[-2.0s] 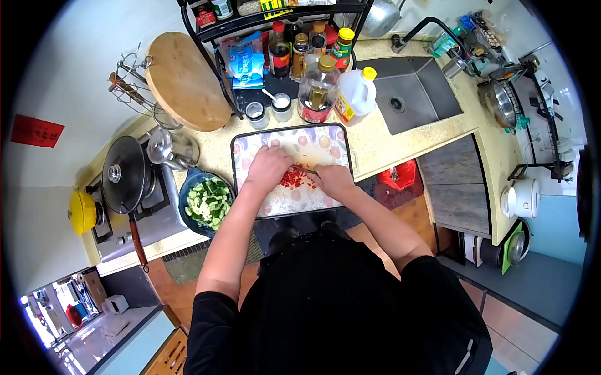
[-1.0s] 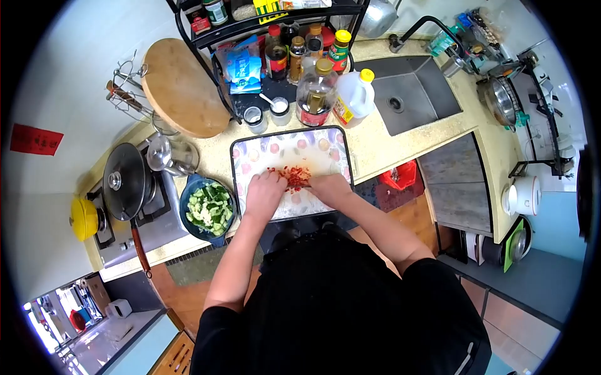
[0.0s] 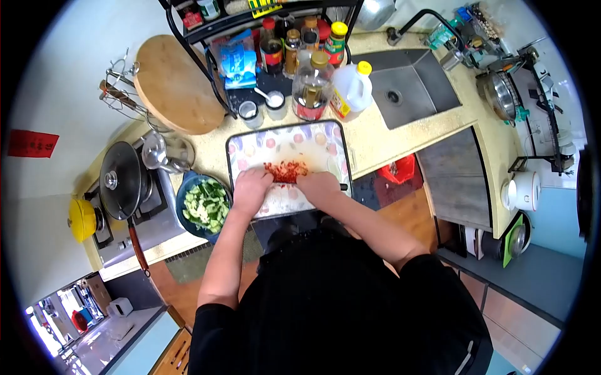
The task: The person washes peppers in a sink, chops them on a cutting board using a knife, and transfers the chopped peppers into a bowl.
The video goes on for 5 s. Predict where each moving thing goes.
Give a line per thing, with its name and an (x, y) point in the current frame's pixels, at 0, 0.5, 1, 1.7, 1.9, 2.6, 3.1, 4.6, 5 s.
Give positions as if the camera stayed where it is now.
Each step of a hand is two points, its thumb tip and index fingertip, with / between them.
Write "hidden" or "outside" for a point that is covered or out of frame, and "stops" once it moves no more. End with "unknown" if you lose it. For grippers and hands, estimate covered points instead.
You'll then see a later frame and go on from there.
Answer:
steel cleaver with black handle: (285, 184) (290, 174) (285, 168) (289, 158) (283, 160) (285, 169) (277, 175) (296, 165) (310, 185)
left hand: (269, 184)/(269, 183) (271, 175)/(273, 174) (271, 169)/(270, 167) (272, 157)/(273, 150) (268, 160)/(268, 153) (267, 171)/(267, 169) (265, 179)/(263, 175) (292, 191)/(296, 196) (283, 170)/(288, 176)
right hand: (306, 187)/(308, 187) (307, 178)/(309, 178) (299, 174)/(306, 171) (299, 162)/(306, 159) (295, 165)/(303, 161) (300, 173)/(303, 174) (296, 179)/(300, 179) (308, 188)/(310, 196) (329, 207)/(330, 216)

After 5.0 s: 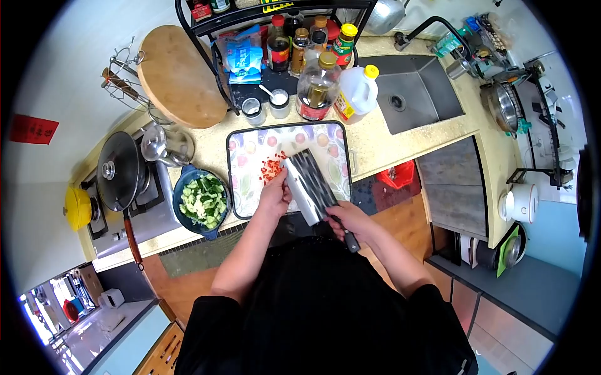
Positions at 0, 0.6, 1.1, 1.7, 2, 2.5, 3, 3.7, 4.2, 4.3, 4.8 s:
steel cleaver with black handle: (310, 186) (299, 166) (262, 179) (300, 148) (282, 166) (294, 194) (289, 142) (295, 160) (288, 159) (280, 164) (289, 186)
pile of chopped red peppers: (272, 168) (280, 170) (279, 171) (284, 172) (287, 179) (284, 175) stops
left hand: (283, 169)/(288, 175) (254, 171)/(270, 184) (232, 174)/(246, 184) (269, 172)/(270, 181) (266, 182)/(265, 189) (238, 191)/(246, 200) (251, 194)/(259, 204) (283, 177)/(277, 181) (269, 173)/(265, 175) (265, 173)/(261, 174) (278, 195)/(275, 176)
right hand: (328, 209)/(329, 218) (309, 201)/(316, 200) (279, 208)/(283, 204) (321, 178)/(326, 175) (317, 180)/(321, 177) (327, 195)/(332, 189) (320, 152)/(326, 151) (324, 179)/(330, 178) (317, 178)/(321, 179) (310, 182)/(315, 183) (316, 191)/(319, 190)

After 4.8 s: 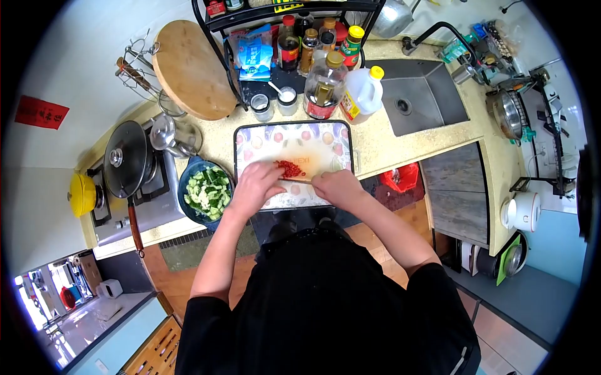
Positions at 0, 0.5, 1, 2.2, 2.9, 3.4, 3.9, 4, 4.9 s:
steel cleaver with black handle: (293, 180) (298, 181) (290, 177) (287, 178) (293, 176) (287, 174) (291, 171) (291, 173) (289, 166)
left hand: (282, 187)/(280, 169) (279, 189)/(281, 183) (276, 183)/(276, 180) (273, 183)/(271, 181) (276, 182)/(273, 180) (273, 180)/(271, 177) (274, 177)/(271, 175) (276, 176)/(272, 175) (271, 171)/(269, 168)
right hand: (319, 187)/(322, 186) (322, 181)/(322, 180) (317, 176)/(319, 176) (313, 176)/(315, 175) (309, 179)/(317, 177) (308, 176)/(313, 173) (305, 173)/(313, 170) (307, 172)/(312, 169) (304, 170)/(309, 166)

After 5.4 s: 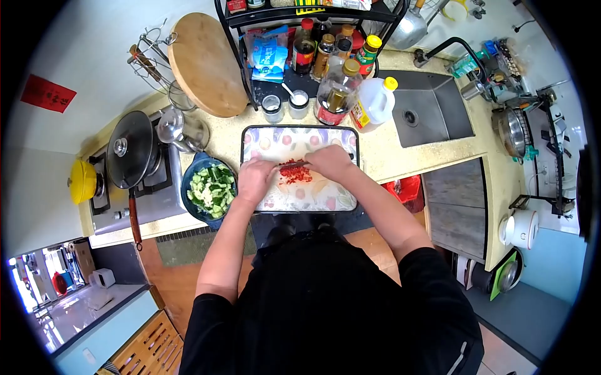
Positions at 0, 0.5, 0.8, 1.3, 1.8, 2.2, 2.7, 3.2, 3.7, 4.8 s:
steel cleaver with black handle: (291, 165) (288, 160) (296, 153) (298, 156) (290, 160) (290, 165) (294, 172) (297, 180) (298, 187) (295, 172)
left hand: (276, 169)/(272, 168) (274, 161)/(269, 161) (280, 155)/(275, 155) (283, 158)/(278, 157) (277, 164)/(274, 162) (276, 169)/(273, 167) (278, 175)/(274, 174) (281, 184)/(281, 182) (281, 194)/(279, 191) (282, 176)/(279, 173)
right hand: (309, 166)/(314, 162) (307, 163)/(311, 157) (309, 156)/(318, 150) (311, 160)/(319, 156) (308, 163)/(315, 158) (307, 167)/(314, 163) (307, 174)/(315, 171) (311, 183)/(319, 180) (316, 187)/(319, 187) (309, 178)/(320, 175)

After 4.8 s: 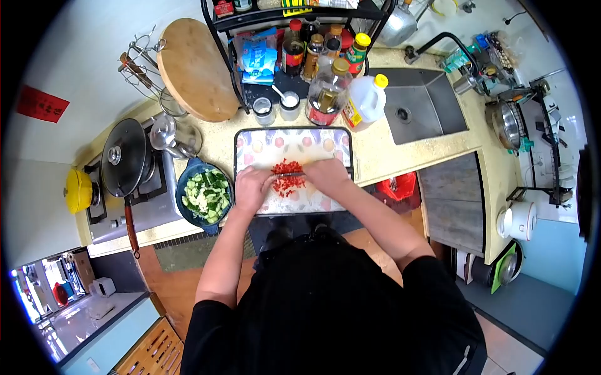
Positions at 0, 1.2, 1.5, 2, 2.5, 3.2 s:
steel cleaver with black handle: (288, 174) (289, 160) (293, 163) (333, 185) (286, 180) (302, 178)
left hand: (275, 179)/(272, 176) (291, 195)/(294, 204) (293, 189)/(294, 196) (281, 172)/(284, 182) (275, 180)/(270, 186) (296, 182)/(276, 160)
right hand: (303, 179)/(314, 176) (306, 183)/(309, 188) (309, 187)/(311, 191) (349, 207)/(352, 210) (314, 207)/(316, 204) (306, 207)/(307, 209)

